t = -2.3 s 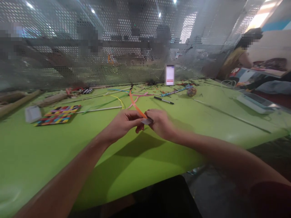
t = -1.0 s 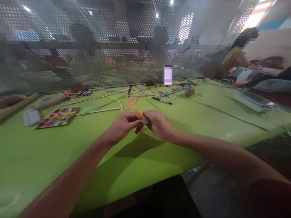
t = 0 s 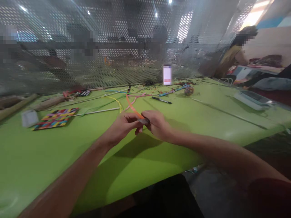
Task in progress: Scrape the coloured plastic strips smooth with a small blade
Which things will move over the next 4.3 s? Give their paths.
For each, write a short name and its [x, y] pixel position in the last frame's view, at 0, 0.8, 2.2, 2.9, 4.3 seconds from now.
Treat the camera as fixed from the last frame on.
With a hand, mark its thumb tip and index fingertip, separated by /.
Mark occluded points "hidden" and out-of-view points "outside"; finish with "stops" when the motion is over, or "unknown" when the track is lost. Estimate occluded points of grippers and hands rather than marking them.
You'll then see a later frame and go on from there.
orange plastic strip: [132, 107] [132, 109] [141, 113] [147, 119] [143, 128]
utility knife with orange handle: [147, 122] [147, 122] [153, 112] [159, 100] [205, 64]
left hand: [149, 122]/[145, 127] [147, 124]/[144, 128] [147, 137]/[142, 139] [145, 146]/[140, 145] [128, 161]/[127, 157]
right hand: [144, 121]/[144, 126] [143, 121]/[144, 127] [149, 112]/[152, 115] [155, 99]/[155, 99] [199, 71]/[203, 72]

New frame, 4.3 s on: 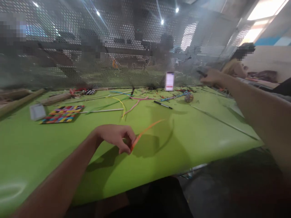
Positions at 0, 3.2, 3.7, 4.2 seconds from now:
utility knife with orange handle: [204, 75] [183, 92] [199, 102] [196, 87]
left hand: [130, 159]/[129, 155] [136, 152]/[133, 152] stops
right hand: [199, 82]/[202, 82] [184, 97]/[185, 96] [188, 104]/[189, 103] [190, 92]/[192, 92]

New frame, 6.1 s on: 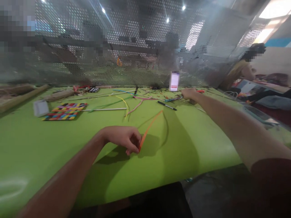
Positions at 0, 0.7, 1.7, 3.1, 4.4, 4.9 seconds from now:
orange plastic strip: [148, 128] [148, 128] [140, 111] [144, 113] stops
utility knife with orange handle: [188, 94] [202, 89] hidden [154, 127] stops
left hand: [139, 154]/[136, 155] [140, 155]/[136, 155] [148, 125]/[145, 127] [153, 128]/[152, 130] stops
right hand: [183, 98]/[184, 97] [200, 96]/[197, 95] unknown

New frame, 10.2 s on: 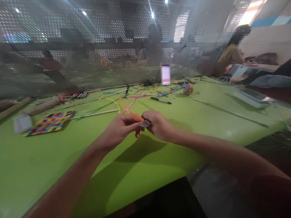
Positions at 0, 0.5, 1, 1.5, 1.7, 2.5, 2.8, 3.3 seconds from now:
left hand: [145, 124]/[146, 129] [147, 125]/[145, 130] [149, 126]/[145, 131] [149, 127]/[145, 130] [149, 128]/[146, 131] [149, 128]/[146, 131] [150, 130]/[145, 134] [149, 132]/[145, 135]

